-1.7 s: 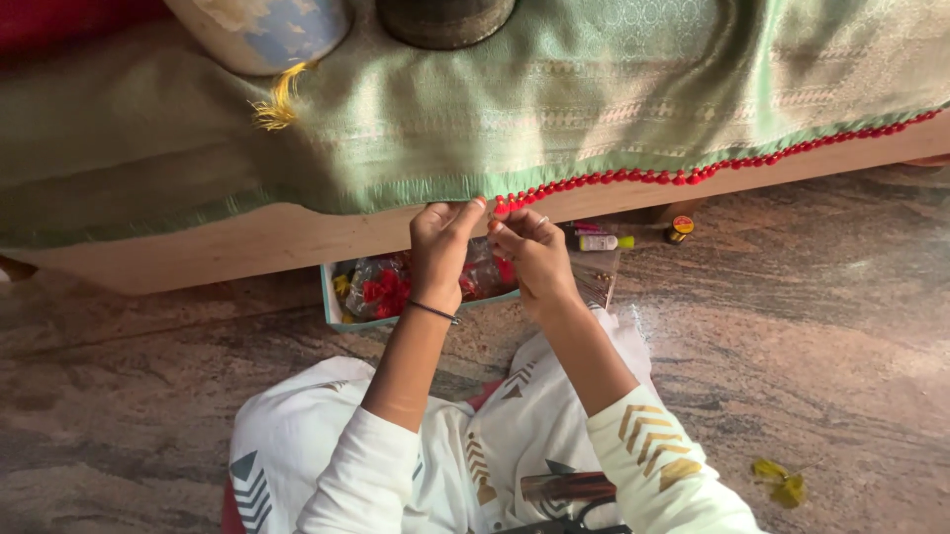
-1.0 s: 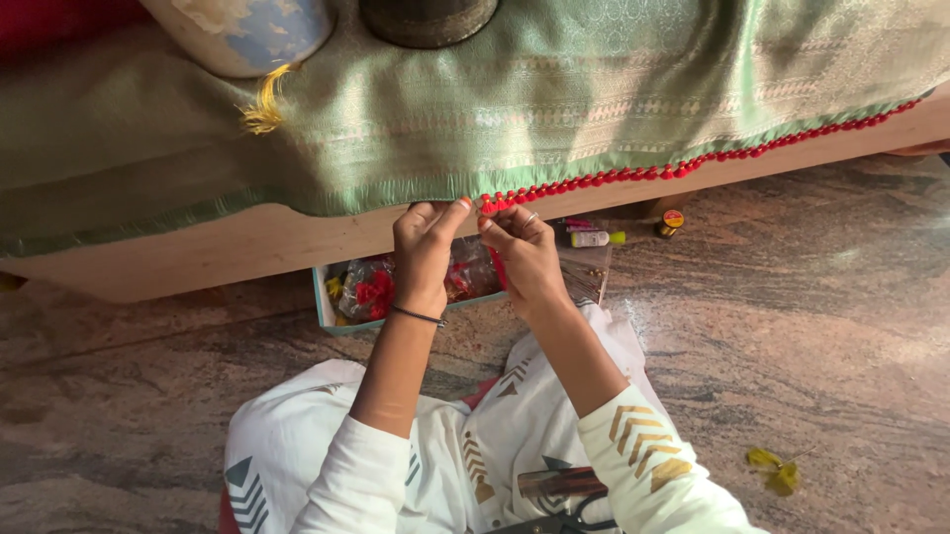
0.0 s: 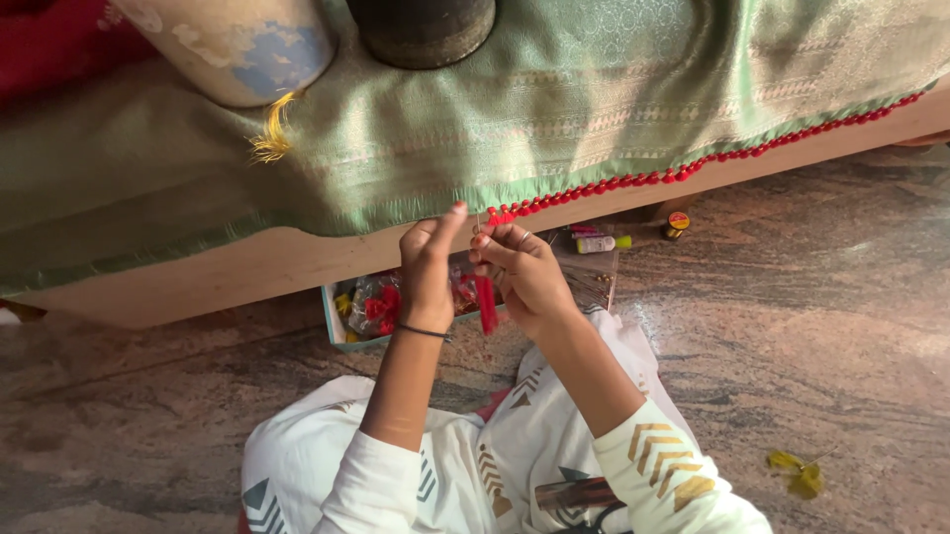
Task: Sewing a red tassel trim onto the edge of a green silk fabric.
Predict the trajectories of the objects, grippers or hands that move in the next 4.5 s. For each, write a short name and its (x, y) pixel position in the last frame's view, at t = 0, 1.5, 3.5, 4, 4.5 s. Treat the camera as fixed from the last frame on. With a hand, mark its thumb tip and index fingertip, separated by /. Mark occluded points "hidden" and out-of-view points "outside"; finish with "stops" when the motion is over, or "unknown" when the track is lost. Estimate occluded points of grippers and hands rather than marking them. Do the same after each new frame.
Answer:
red thread bundle: (485, 297) (491, 262) (530, 101) (486, 306) (466, 287)
left hand: (454, 211)/(462, 225) (486, 226)/(498, 211) (479, 226)/(493, 218) (473, 228)/(458, 221) (465, 231)/(445, 236)
right hand: (483, 240)/(483, 235) (505, 199)/(504, 192) unknown

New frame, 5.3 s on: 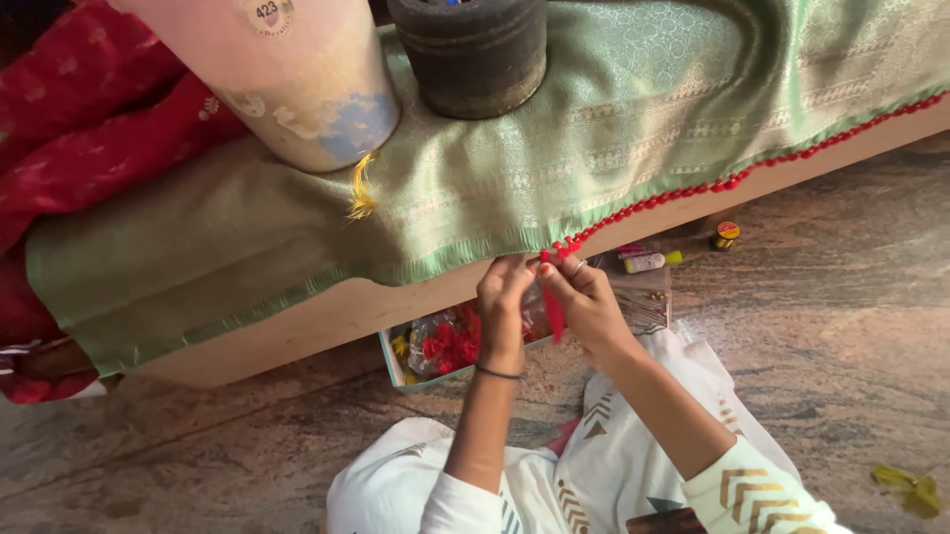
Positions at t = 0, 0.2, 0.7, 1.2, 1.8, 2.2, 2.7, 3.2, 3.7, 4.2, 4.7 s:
red thread bundle: (552, 304) (551, 263) (589, 302) (586, 292) (554, 290) (551, 289) (553, 289) (550, 266) (561, 303) (561, 325) (579, 295)
left hand: (525, 268)/(529, 251) (530, 250)/(546, 259) (528, 257)/(543, 276) (546, 255)/(544, 253) (535, 251)/(542, 252) (528, 256)/(536, 257) (534, 255)/(543, 251) (537, 265)/(548, 266) (544, 263)/(552, 268) (531, 247)/(548, 275) (535, 263)/(546, 259)
right hand: (546, 268)/(532, 272) (551, 270)/(536, 270) (599, 281)/(570, 292) (599, 294)/(582, 313) (560, 308)/(550, 325) (559, 303)/(546, 321) (559, 313)/(548, 329) (553, 250)/(545, 257) (551, 270)/(539, 272) (564, 274)/(547, 283) (592, 288)/(564, 301)

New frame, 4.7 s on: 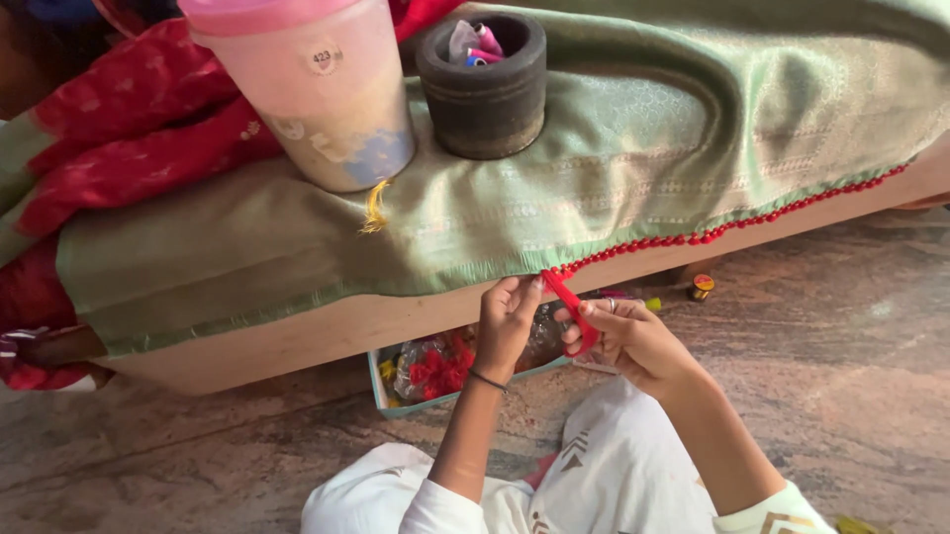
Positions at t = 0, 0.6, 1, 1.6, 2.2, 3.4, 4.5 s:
red thread bundle: (577, 311) (582, 318) (591, 324) (573, 319) (539, 310) (534, 269) (546, 324)
right hand: (590, 305)/(564, 316) (595, 300)/(568, 318) (604, 311)/(576, 336) (585, 334)/(580, 355) (541, 329)/(531, 341) (545, 271)/(540, 268) (552, 278)/(547, 280)

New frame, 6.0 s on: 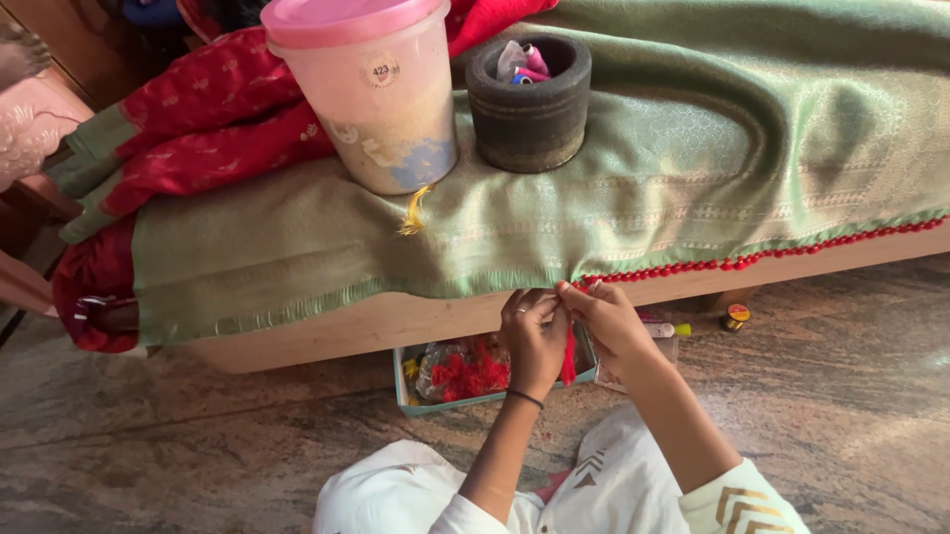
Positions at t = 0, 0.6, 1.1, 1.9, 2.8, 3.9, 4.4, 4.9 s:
red thread bundle: (568, 349) (578, 340) (600, 339) (581, 336) (561, 309) (571, 306) (561, 344) (585, 351)
left hand: (564, 304)/(563, 301) (562, 287)/(568, 315) (565, 296)/(579, 301) (564, 299)/(563, 300) (552, 306)/(564, 305) (566, 294)/(572, 301) (565, 287)/(571, 303) (558, 281)/(568, 288)
right hand: (567, 286)/(560, 295) (585, 307)/(566, 314) (611, 333)/(588, 350) (587, 346)/(579, 366) (576, 302)/(567, 297) (568, 318)/(555, 318) (567, 321)/(554, 317) (594, 479)/(601, 401)

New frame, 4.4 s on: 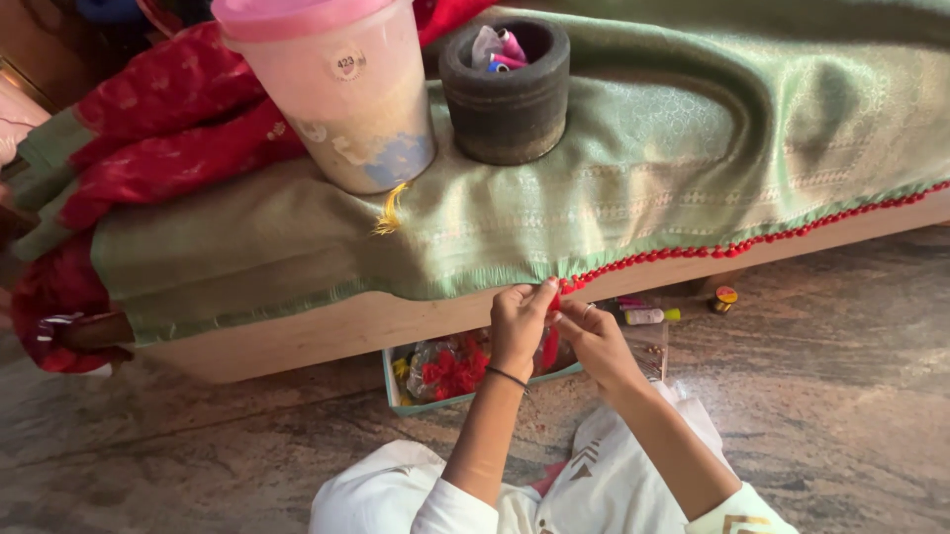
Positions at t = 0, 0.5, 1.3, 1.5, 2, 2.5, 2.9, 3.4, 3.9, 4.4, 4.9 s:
red thread bundle: (551, 338) (575, 344) (561, 336) (555, 321) (553, 332) (545, 302) (556, 315) (557, 319) (565, 331) (568, 309) (562, 325)
brown comb: hidden outside (624, 373) (607, 307) (636, 281) (640, 321) (643, 312) (652, 483) (631, 521) stops
left hand: (552, 280)/(558, 296) (545, 276)/(555, 282) (541, 272)/(554, 277) (545, 274)/(558, 279) (538, 276)/(549, 278) (543, 272)/(551, 282) (546, 275)/(552, 281) (552, 287)/(562, 288) (559, 298)/(564, 296) (554, 282)/(561, 295) (563, 282)/(569, 288)
right hand: (556, 315)/(543, 311) (590, 472)/(594, 393) (663, 450)/(624, 431) (610, 345)/(593, 304) (607, 320)/(578, 284) (617, 310)/(605, 300) (605, 303)/(587, 304) (624, 457)/(618, 453) (562, 282)/(554, 288) (570, 295)/(555, 294) (565, 296)/(550, 291)

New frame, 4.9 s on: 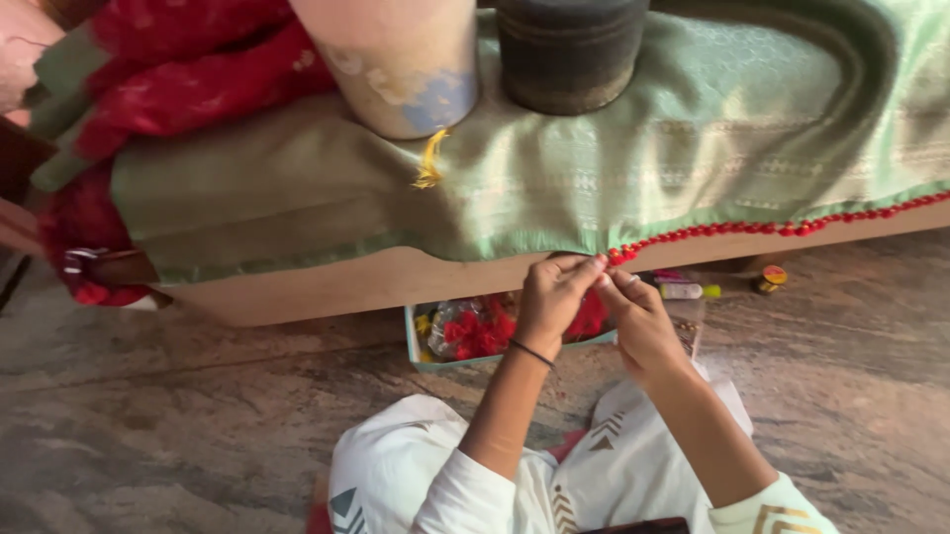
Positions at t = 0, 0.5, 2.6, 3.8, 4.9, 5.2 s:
left hand: (599, 258)/(604, 265) (599, 259)/(598, 256) (597, 253)/(590, 250) (587, 254)/(582, 254) (583, 259)/(594, 266) (585, 260)/(587, 262)
right hand: (600, 274)/(583, 267) (616, 257)/(627, 242) outside (834, 403)/(794, 386) (616, 256)/(603, 249) (615, 248)/(601, 241)

